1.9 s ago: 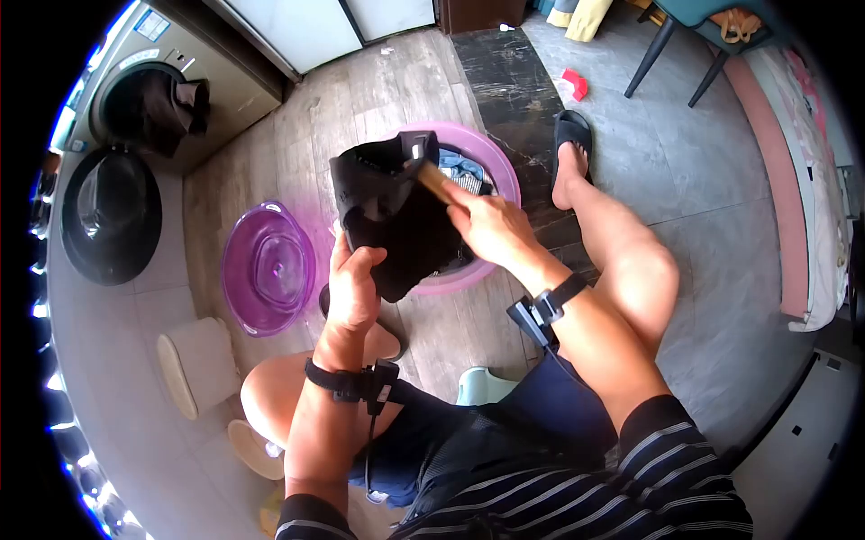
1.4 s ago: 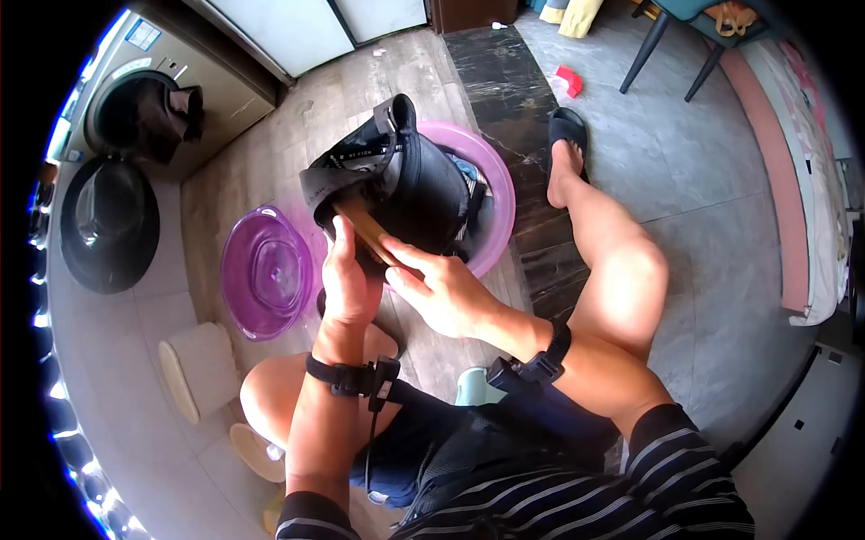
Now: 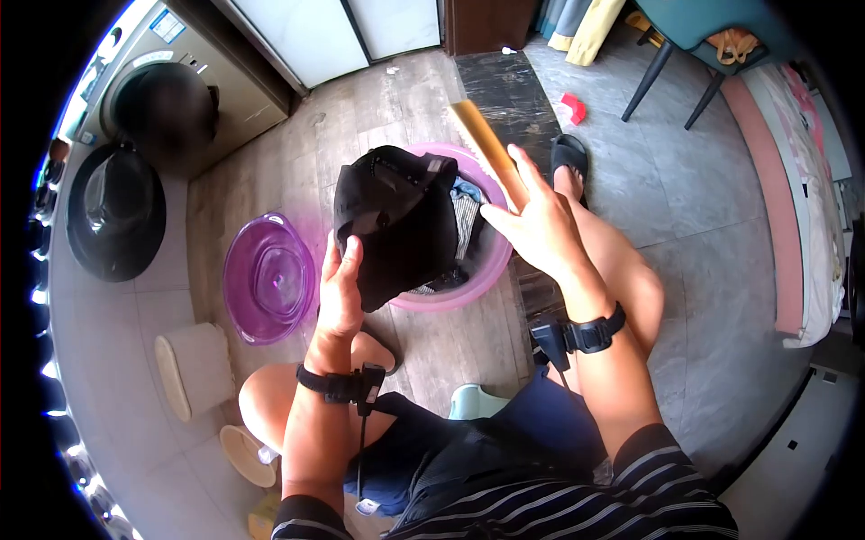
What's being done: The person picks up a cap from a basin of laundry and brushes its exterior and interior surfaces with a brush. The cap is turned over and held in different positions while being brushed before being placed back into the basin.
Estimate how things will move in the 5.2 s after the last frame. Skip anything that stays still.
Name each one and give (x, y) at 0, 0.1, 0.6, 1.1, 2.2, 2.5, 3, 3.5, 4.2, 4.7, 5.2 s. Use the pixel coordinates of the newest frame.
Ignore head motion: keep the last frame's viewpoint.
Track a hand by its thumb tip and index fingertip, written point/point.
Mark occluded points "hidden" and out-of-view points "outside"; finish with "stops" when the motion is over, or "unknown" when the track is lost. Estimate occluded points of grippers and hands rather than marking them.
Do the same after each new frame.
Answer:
dark baseball cap: (395, 223) (403, 223) (416, 226) (426, 243) (435, 262) (440, 257) (443, 250) (430, 269) (411, 294) (382, 252) (390, 246)
wooden scrub brush: (492, 157) (483, 159) (508, 139) (519, 141) (507, 174) (515, 172) (507, 168) (493, 163) (400, 251) (424, 238) (483, 199)
left hand: (353, 237)/(359, 217) (357, 244)/(366, 224) (329, 257)/(359, 232) (343, 235)/(370, 226) (326, 260)/(385, 250) (340, 258)/(392, 252) (358, 247)/(383, 253) (368, 247)/(383, 250) (376, 240)/(418, 248) (381, 271)/(384, 254) (342, 277)/(348, 241)
right hand: (488, 209)/(513, 149) (486, 214)/(515, 154) (492, 201)/(521, 138) (508, 184)/(514, 138) (508, 205)/(484, 176) (518, 198)/(488, 164) (503, 208)/(488, 188) (490, 209)/(479, 186) (426, 306)/(413, 278) (433, 284)/(422, 259) (465, 215)/(471, 218)

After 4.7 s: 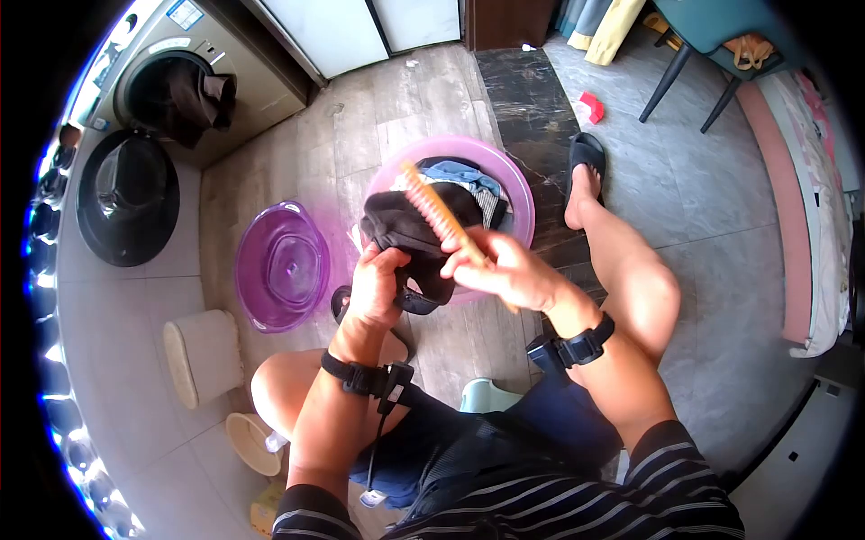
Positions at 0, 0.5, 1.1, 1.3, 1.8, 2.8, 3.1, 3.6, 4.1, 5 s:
dark baseball cap: (406, 240) (414, 235) (429, 209) (431, 209) (431, 218) (373, 213) (379, 215) (340, 199) (363, 208) (399, 207)
wooden scrub brush: (449, 227) (506, 192) (525, 157) (518, 158) (495, 167) (416, 234) (410, 234) (465, 181) (475, 157) (492, 151)
left hand: (402, 260)/(407, 243) (365, 263)/(372, 228) (390, 235)/(397, 224) (395, 235)/(398, 227) (421, 249)/(427, 233) (379, 228)/(389, 219) (384, 230)/(397, 224) (317, 207)/(343, 196) (339, 218)/(364, 208) (396, 241)/(384, 212)
right hand: (457, 273)/(446, 249) (488, 207)/(493, 210) (502, 195)/(505, 174) (499, 204)/(501, 179) (479, 219)/(481, 185) (449, 272)/(432, 237) (444, 272)/(426, 239) (484, 224)/(482, 189) (487, 194)/(491, 163) (491, 193)/(505, 145)

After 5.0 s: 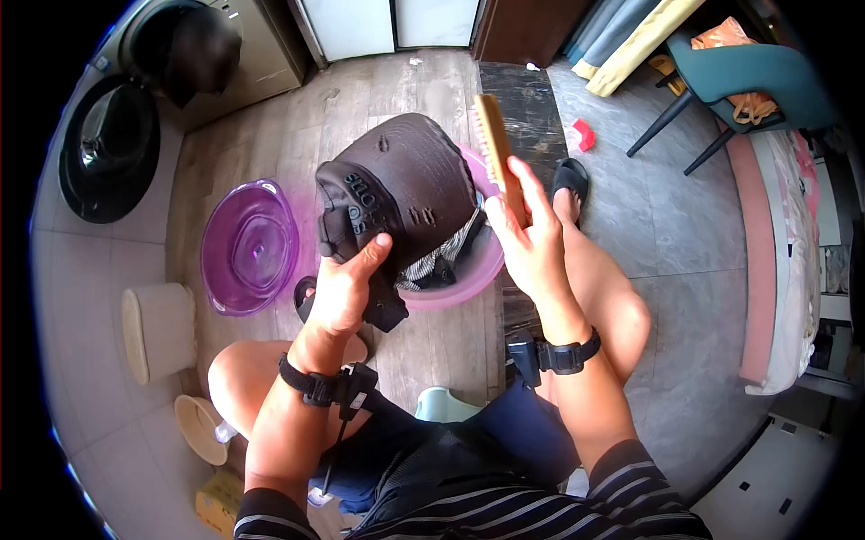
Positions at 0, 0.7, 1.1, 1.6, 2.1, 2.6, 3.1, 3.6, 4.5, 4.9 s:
dark baseball cap: (395, 202) (413, 197) (401, 194) (397, 206) (390, 211) (397, 208) (394, 213) (374, 218) (394, 234) (403, 243)
wooden scrub brush: (499, 162) (508, 163) (504, 159) (522, 161) (384, 242) (383, 216) (371, 231) (429, 197) (433, 190) (399, 209)
left hand: (387, 237)/(376, 205) (359, 216)/(391, 218) (375, 226)/(371, 207) (337, 218)/(371, 209) (319, 200)/(376, 195) (331, 202)/(381, 193) (317, 201)/(377, 193) (305, 201)/(373, 186) (388, 233)/(394, 212) (384, 234)/(407, 222)
right hand: (491, 203)/(513, 159) (487, 215)/(522, 159) (481, 214)/(514, 161) (500, 197)/(531, 161) (420, 285)/(409, 245) (412, 256)/(409, 218) (404, 275)/(397, 236) (445, 234)/(448, 204) (456, 231)/(454, 198) (432, 250)/(428, 209)

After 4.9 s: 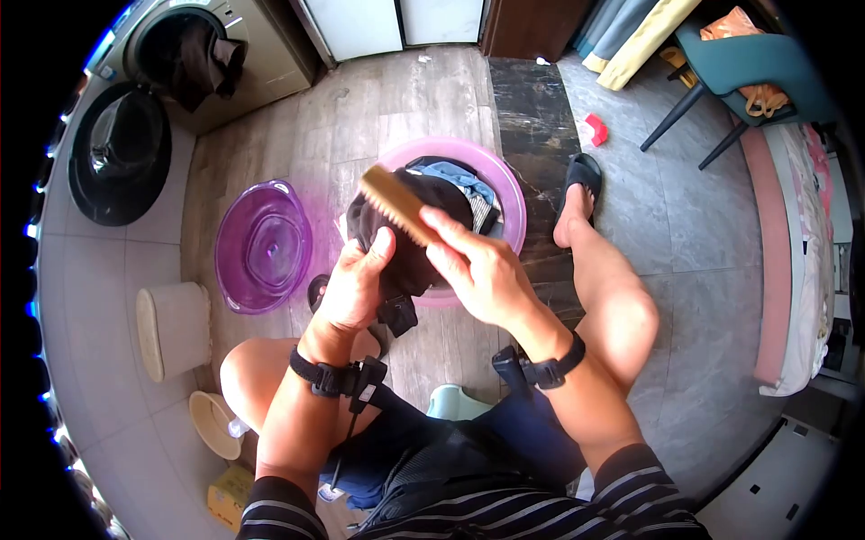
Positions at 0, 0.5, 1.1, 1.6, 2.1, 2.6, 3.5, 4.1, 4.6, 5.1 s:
dark baseball cap: (408, 243) (400, 232) (420, 220) (445, 217) (430, 222) (396, 218) (434, 235) (407, 242) (412, 248) (418, 241)
wooden scrub brush: (403, 209) (442, 192) (518, 173) (541, 150) (510, 151) (388, 218) (514, 151) (453, 171) (398, 211) (413, 197)
left hand: (388, 234)/(412, 222) (374, 229)/(400, 211) (356, 251)/(389, 215) (408, 252)/(378, 202) (362, 212)/(390, 205) (350, 209)/(373, 199) (383, 236)/(405, 229) (389, 234)/(400, 216) (401, 251)/(413, 230) (399, 254)/(411, 226)
right hand: (436, 249)/(432, 208) (457, 218)/(461, 193) (504, 195)/(517, 166) (522, 193)/(552, 148) (503, 201)/(530, 150) (425, 255)/(424, 216) (505, 195)/(530, 149) (478, 214)/(483, 173) (435, 247)/(427, 207) (442, 240)/(438, 198)

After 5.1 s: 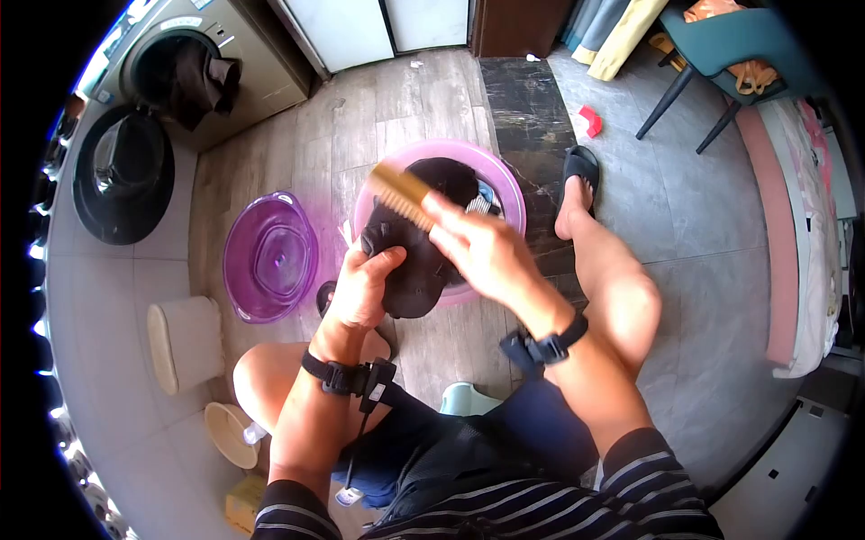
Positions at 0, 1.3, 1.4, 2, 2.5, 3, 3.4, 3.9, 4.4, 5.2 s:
dark baseball cap: (416, 239) (370, 227) (371, 226) (370, 222) (376, 218) (374, 222) (393, 224) (406, 249) (407, 245) (414, 236)
wooden scrub brush: (408, 197) hidden hidden (471, 179) (398, 211) (379, 215) (394, 186) (391, 197) (383, 224) (486, 153)
left hand: (399, 253)/(409, 225) (340, 237)/(356, 229) (331, 232)/(357, 226) (333, 224)/(352, 214) (317, 212)/(349, 200) (316, 216)/(353, 204) (356, 218)/(369, 207) (377, 230)/(389, 214) (374, 233)/(384, 216) (358, 237)/(380, 218)
right hand: (439, 236)/(432, 196) (487, 264)/(491, 266) (485, 269)/(485, 269) (490, 206)/(496, 182) (441, 242)/(430, 205) (426, 241)/(422, 201) (428, 225)/(426, 184) (430, 229)/(425, 186) (433, 242)/(426, 200) (482, 172)/(470, 172)

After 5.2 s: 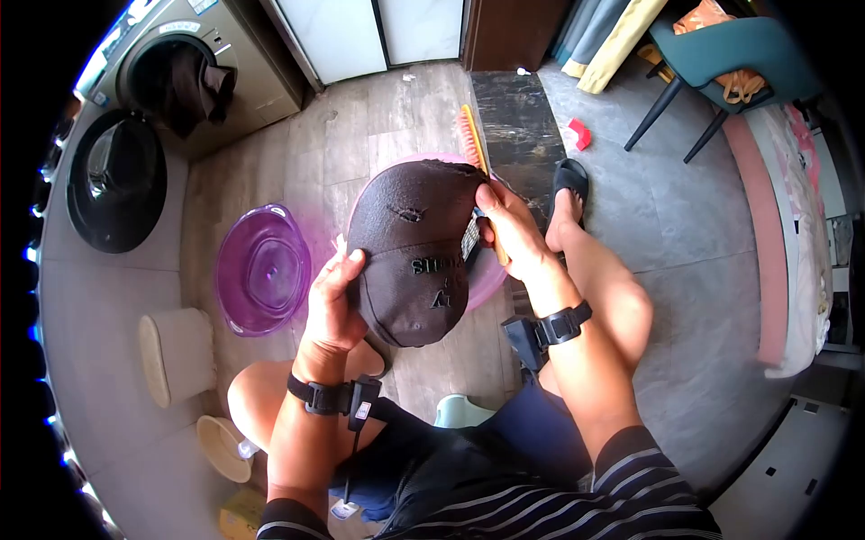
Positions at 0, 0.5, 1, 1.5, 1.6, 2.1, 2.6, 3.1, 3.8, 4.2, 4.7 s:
dark baseball cap: (412, 251) (419, 271) (407, 276) (401, 278) (407, 282) (401, 273) (419, 284) (424, 260) (400, 206) (389, 207) (353, 204)
wooden scrub brush: (481, 169) (465, 170) (452, 173) (439, 184) (403, 233) (481, 164) (472, 178) (485, 169) (503, 210) (516, 201) (427, 205)
left hand: (358, 252)/(379, 233) (381, 258)/(384, 233) (341, 234)/(367, 223) (322, 229)/(352, 222) (324, 232)/(356, 222) (318, 230)/(352, 220) (337, 224)/(380, 224) (343, 232)/(349, 225) (390, 242)/(415, 231) (362, 245)/(379, 218) (307, 221)/(336, 201)
right hand: (478, 188)/(465, 188) (460, 205)/(452, 184) (457, 210)/(468, 176) (471, 222)/(474, 178) (449, 254)/(442, 209) (474, 209)/(483, 175) (459, 246)/(455, 203) (475, 224)/(473, 225) (458, 241)/(455, 240) (495, 204)/(486, 207) (454, 242)/(465, 198)

